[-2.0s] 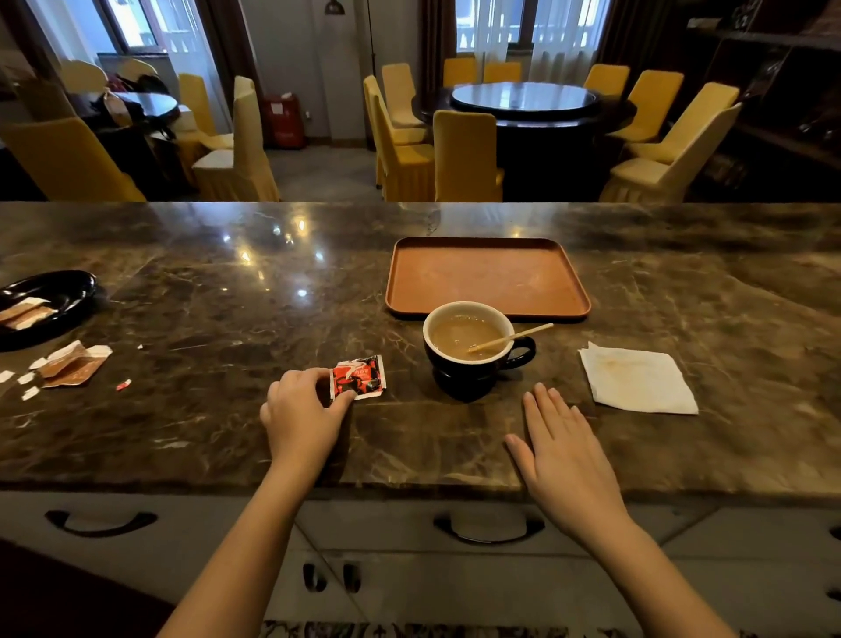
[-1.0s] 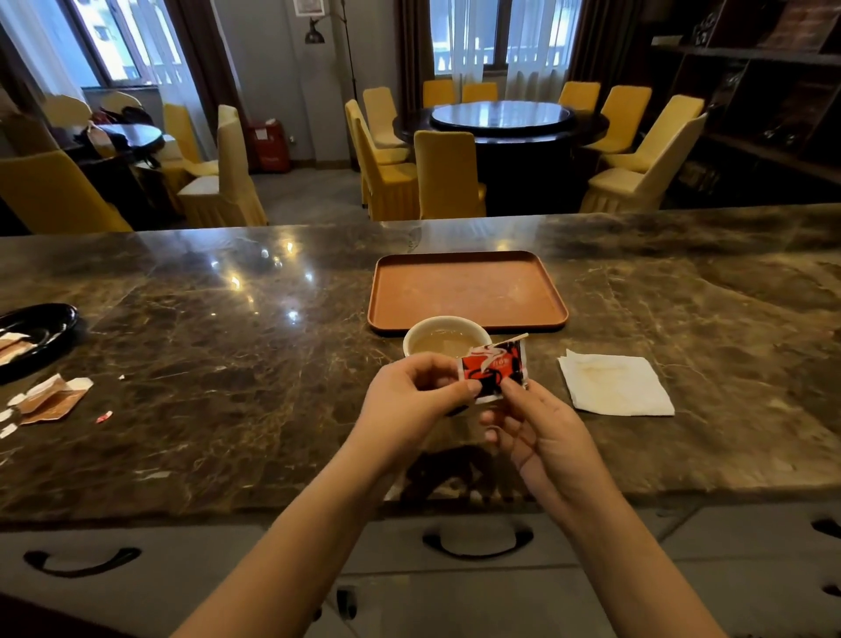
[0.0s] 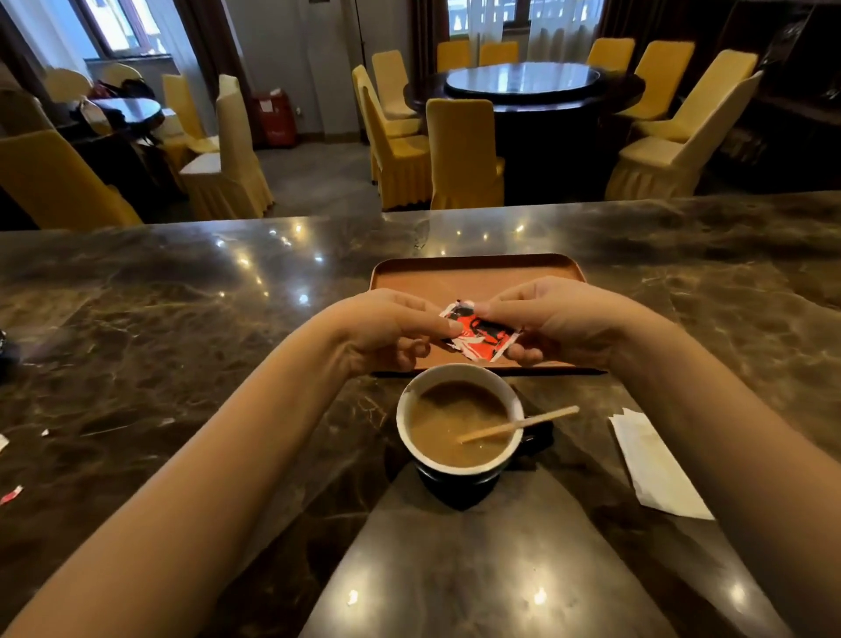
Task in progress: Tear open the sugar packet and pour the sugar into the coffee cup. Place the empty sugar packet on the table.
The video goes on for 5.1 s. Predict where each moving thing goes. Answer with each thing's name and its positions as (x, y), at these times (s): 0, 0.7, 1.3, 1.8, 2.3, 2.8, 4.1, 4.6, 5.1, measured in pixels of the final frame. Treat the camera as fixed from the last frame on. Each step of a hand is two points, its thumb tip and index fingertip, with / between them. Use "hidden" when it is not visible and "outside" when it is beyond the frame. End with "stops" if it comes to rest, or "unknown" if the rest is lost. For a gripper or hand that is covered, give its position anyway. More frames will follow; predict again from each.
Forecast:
red and black sugar packet: (478, 333) (456, 345) (455, 347) (456, 347) (456, 347) (458, 344) (472, 305) (473, 311) (318, 408)
left hand: (458, 334)/(452, 338) (460, 359)/(455, 352) (461, 360)/(457, 345) (463, 358)/(458, 344) (464, 361)/(459, 345) (467, 355)/(454, 319) (452, 293)/(455, 280) (441, 294)/(452, 274) (340, 437)/(331, 340)
right hand: (468, 310)/(466, 334) (472, 354)/(466, 349) (469, 351)/(467, 350) (472, 352)/(469, 349) (469, 351)/(470, 348) (472, 351)/(466, 345) (495, 301)/(492, 298) (510, 289)/(506, 294) (350, 432)/(348, 429)

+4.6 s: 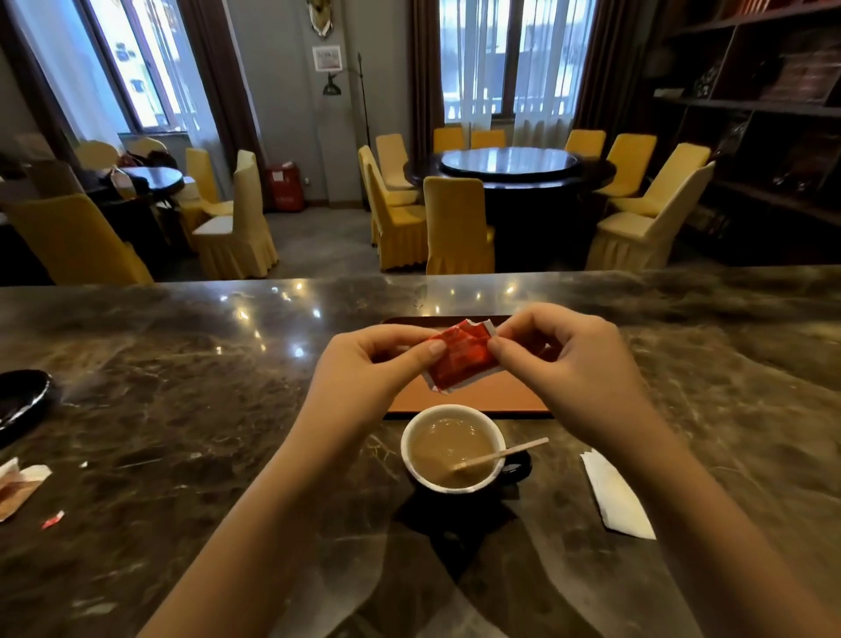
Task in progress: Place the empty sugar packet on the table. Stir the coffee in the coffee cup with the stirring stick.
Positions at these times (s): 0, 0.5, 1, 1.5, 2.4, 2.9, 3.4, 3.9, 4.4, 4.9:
red and black sugar packet: (463, 354) (369, 407) (336, 493) (320, 516) (301, 479) (292, 481) stops
wooden stirring stick: (501, 454) (501, 454) (501, 454) (504, 456) (501, 466) (473, 453) (501, 436) (503, 448) (478, 453) (498, 435)
left hand: (440, 343)/(448, 330) (378, 431)/(364, 374) (340, 468)/(351, 461) (321, 491)/(325, 487) (305, 464)/(297, 451) (406, 497)/(390, 442) (408, 505)/(393, 449) stops
right hand: (488, 341)/(485, 344) (379, 435)/(377, 434) (364, 465)/(364, 434) (525, 437)/(536, 415) (511, 451)/(495, 455) (481, 452)/(465, 449) (515, 416)/(500, 426) (500, 427)/(490, 436) (488, 445)/(473, 448) (504, 410)/(496, 416)

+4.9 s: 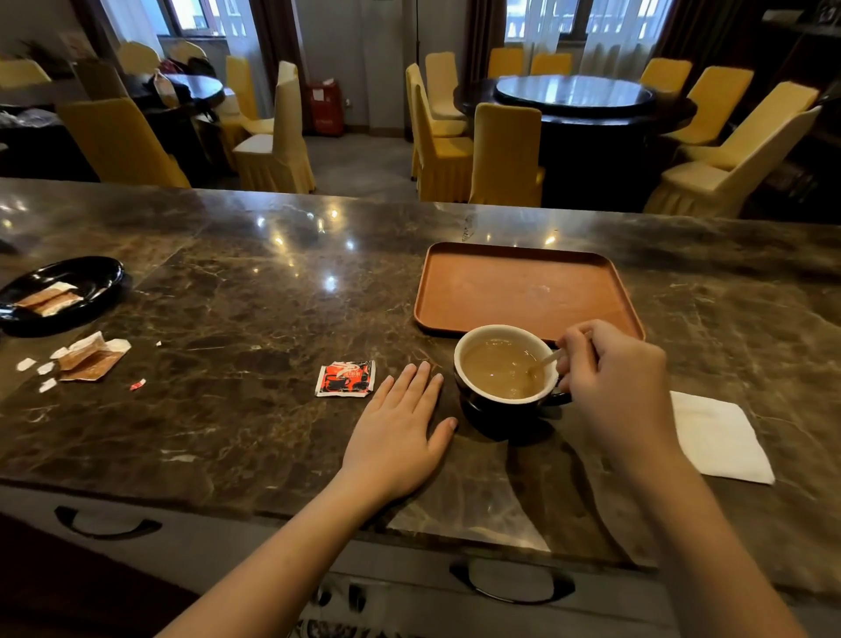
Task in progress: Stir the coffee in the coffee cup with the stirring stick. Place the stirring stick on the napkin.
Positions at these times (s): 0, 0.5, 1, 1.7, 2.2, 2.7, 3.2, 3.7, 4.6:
wooden stirring stick: (553, 357) (547, 383) (566, 366) (589, 361) (618, 392) (616, 394) (631, 390) (767, 442) (757, 486)
right hand: (569, 329)/(557, 336) (569, 361)/(547, 372) (580, 334)/(566, 346) (613, 353)/(591, 351) (665, 384)/(629, 378) (662, 380)/(638, 382) (684, 380)/(650, 379) outside/(813, 440) (764, 542)/(766, 523)

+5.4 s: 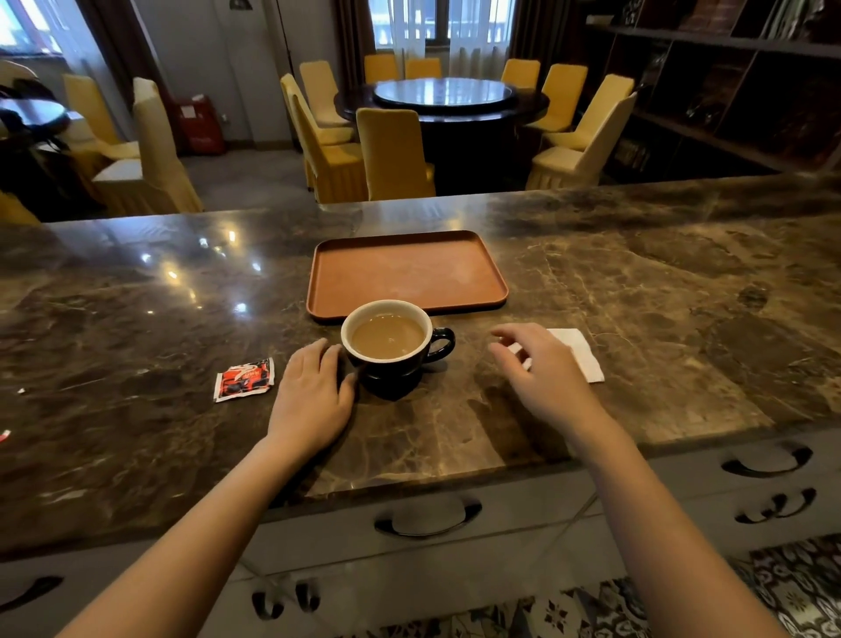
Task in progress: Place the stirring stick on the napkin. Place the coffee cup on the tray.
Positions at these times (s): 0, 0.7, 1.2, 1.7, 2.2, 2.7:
black coffee cup with white rim: (388, 346) (388, 346) (389, 341) (406, 275) (402, 256) (400, 255)
right hand: (492, 339)/(488, 322) (429, 332)/(432, 352) (431, 325)/(439, 345) (448, 270)/(454, 287) (435, 249)/(439, 265) (431, 244)/(436, 263)

